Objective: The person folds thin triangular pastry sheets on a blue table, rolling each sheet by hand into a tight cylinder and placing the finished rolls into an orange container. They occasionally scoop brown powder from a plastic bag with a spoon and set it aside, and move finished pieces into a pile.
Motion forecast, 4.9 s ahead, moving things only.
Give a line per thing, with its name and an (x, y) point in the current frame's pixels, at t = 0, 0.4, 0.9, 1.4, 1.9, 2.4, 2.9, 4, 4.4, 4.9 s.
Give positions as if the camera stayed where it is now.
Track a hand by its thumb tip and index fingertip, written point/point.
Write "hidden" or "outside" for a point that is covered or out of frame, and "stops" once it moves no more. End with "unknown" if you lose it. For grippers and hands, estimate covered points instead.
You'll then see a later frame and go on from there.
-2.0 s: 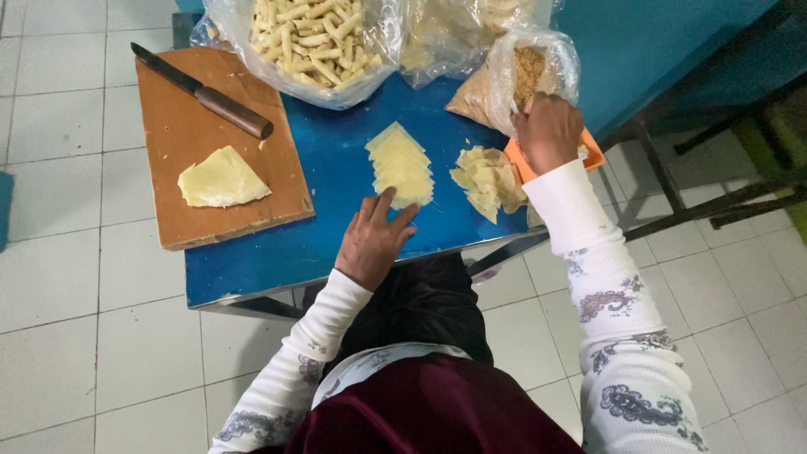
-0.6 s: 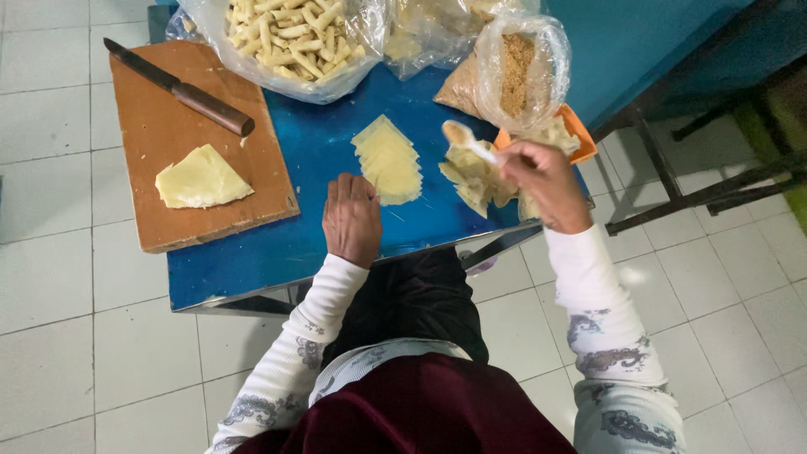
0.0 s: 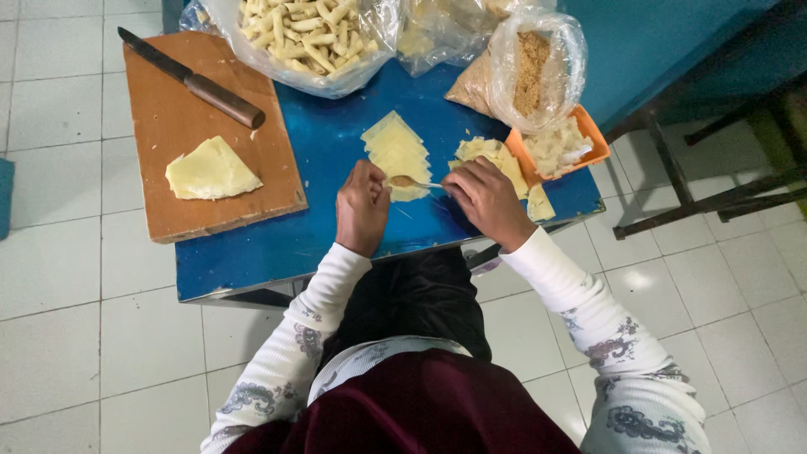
small white plastic spoon: (415, 183) (421, 186) (553, 79) (530, 83) stops
left hand: (388, 187)/(380, 179) (391, 191)/(386, 178) (398, 203)/(392, 179) (405, 204)/(406, 175) (414, 206)/(415, 175) (410, 207)/(409, 171) (406, 200)/(401, 184) (393, 184)/(396, 180) (398, 184)/(400, 180) (399, 174)/(400, 172)
right hand: (446, 188)/(450, 185) (456, 194)/(457, 190) (565, 102)/(568, 93) (432, 190)/(438, 184) (431, 189)/(439, 182) (423, 192)/(423, 179) (420, 177)/(425, 172) (441, 186)/(443, 184) (417, 188)/(416, 178) (414, 178)/(413, 172)

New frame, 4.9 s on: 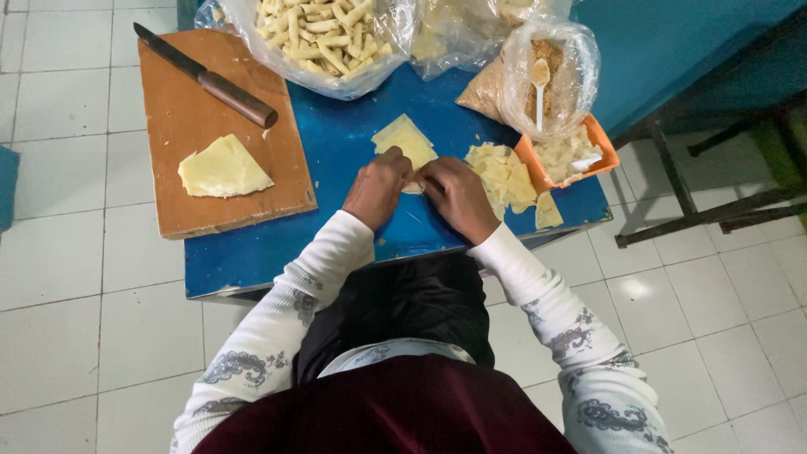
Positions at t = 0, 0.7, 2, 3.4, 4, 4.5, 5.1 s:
small white plastic spoon: (540, 90) (540, 90) (540, 90) (540, 86) (539, 88) (555, 75) (535, 123)
thin yellow pastry sheet: (414, 180) (412, 182) (409, 160) hidden hidden hidden hidden
left hand: (406, 176)/(407, 174) (407, 182)/(406, 177) (401, 207)/(410, 182) (408, 183)/(403, 168) (399, 182)/(379, 161) (399, 183)/(386, 171) (392, 179)/(389, 171)
right hand: (420, 181)/(420, 175) (414, 183)/(417, 176) (422, 167)/(408, 137) (528, 100)/(547, 103) (531, 99)/(551, 98) (553, 81)/(558, 70) (545, 131)/(541, 120)

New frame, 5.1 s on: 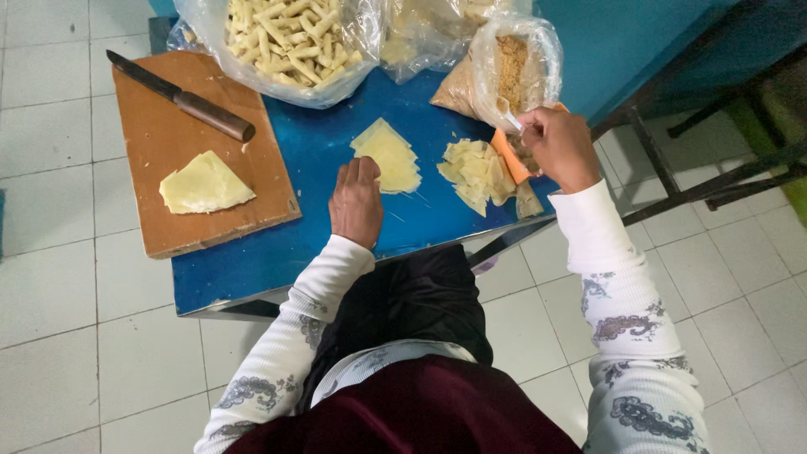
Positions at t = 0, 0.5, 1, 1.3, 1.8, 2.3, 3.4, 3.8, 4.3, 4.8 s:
small white plastic spoon: (511, 117) (524, 111) (524, 108) (444, 153) (406, 180) (421, 167) (519, 85) stops
left hand: (377, 183)/(373, 175) (378, 187)/(370, 171) (375, 187)/(366, 167) (376, 184)/(366, 165) (378, 176)/(368, 159) (387, 177)/(378, 160) (393, 193)/(391, 170) (394, 192)/(390, 174) (394, 171)/(392, 171) (396, 182)/(393, 174)
right hand: (521, 124)/(517, 113) (540, 124)/(534, 111) (541, 122)/(532, 110) (474, 167)/(459, 159) (443, 192)/(427, 180) (458, 184)/(443, 169) (425, 180)/(428, 175) (415, 189)/(408, 176) (402, 167)/(406, 162) (396, 179)/(399, 170)

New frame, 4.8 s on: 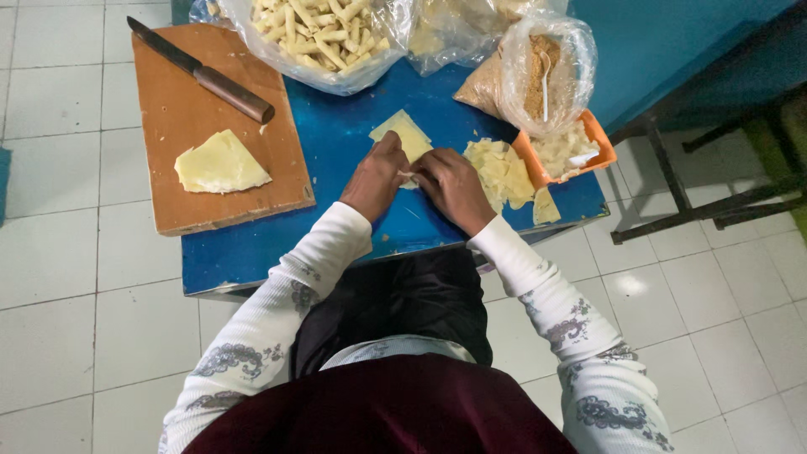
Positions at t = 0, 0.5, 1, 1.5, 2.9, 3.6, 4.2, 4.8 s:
small white plastic spoon: (545, 87) (545, 87) (545, 87) (545, 87) (545, 85) (537, 120) (538, 113) (419, 172)
thin yellow pastry sheet: (409, 174) (411, 166) (410, 164) (404, 153) hidden hidden hidden hidden
left hand: (409, 176)/(407, 167) (410, 154)/(408, 157) (413, 162)/(407, 157) (396, 178)/(394, 150) (391, 173)/(377, 160) (392, 173)/(383, 168) (389, 172)/(379, 151) (389, 169)/(379, 146)
right hand: (410, 173)/(414, 165) (410, 162)/(413, 156) (418, 170)/(413, 157) (424, 160)/(404, 128) (532, 94)/(548, 93) (556, 132)/(555, 131) (563, 136)/(559, 132) (458, 178)/(457, 174)

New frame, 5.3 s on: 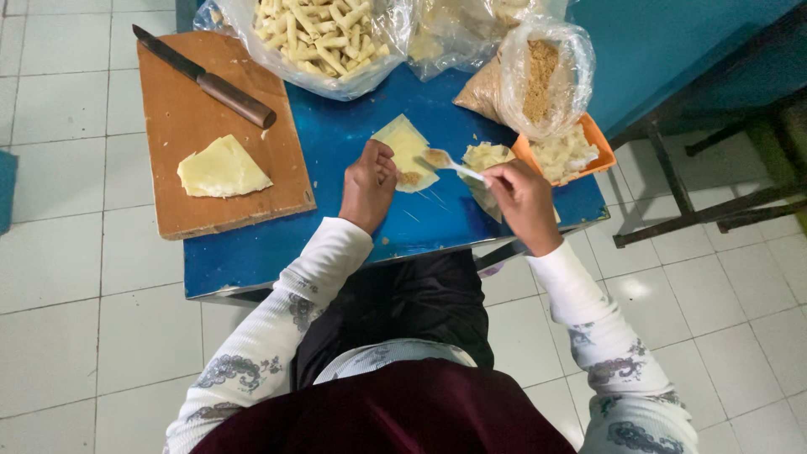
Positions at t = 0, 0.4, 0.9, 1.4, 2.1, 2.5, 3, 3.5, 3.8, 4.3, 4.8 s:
small white plastic spoon: (453, 165) (560, 77) (534, 96) stops
left hand: (401, 170)/(392, 151) (401, 191)/(398, 162) (402, 191)/(401, 166) (410, 195)/(411, 163) (412, 196)/(405, 173) (406, 163)/(406, 163) (410, 174)/(407, 166) (409, 159)/(408, 156) stops
right hand: (489, 177)/(489, 173) (580, 97)/(580, 88) (435, 178)/(439, 171) (435, 170)/(440, 166) (426, 178)/(427, 173) (417, 160)/(420, 154) (414, 176)/(412, 167) (407, 163)/(408, 155) (408, 166)/(409, 156) (425, 167)/(421, 149) (431, 180)/(423, 162)

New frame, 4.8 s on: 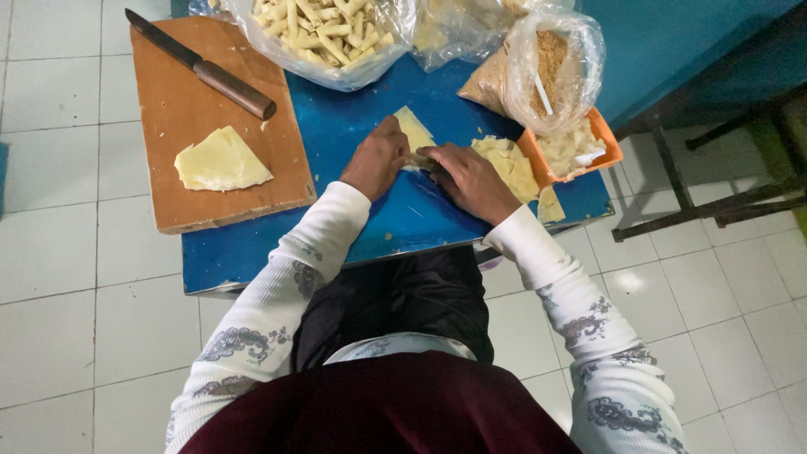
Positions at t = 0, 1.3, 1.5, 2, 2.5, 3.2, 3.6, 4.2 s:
small white plastic spoon: (541, 88) (541, 88) (541, 88) (540, 88) (539, 87) (558, 87) (542, 116) (542, 117)
thin yellow pastry sheet: (415, 158) (405, 138) (408, 128) hidden hidden hidden hidden hidden
left hand: (412, 158)/(409, 153) (397, 158)/(389, 137) (398, 159)/(390, 138) (397, 160)/(390, 140) (391, 160)/(387, 143) (390, 161)/(385, 145) (387, 160)/(381, 145) (386, 160)/(373, 147)
right hand: (433, 174)/(425, 155) (408, 134)/(390, 111) (408, 126)/(401, 86) outside (534, 91)/(547, 88) (575, 104)/(577, 101) (562, 127)/(562, 121) (560, 126)/(560, 121)

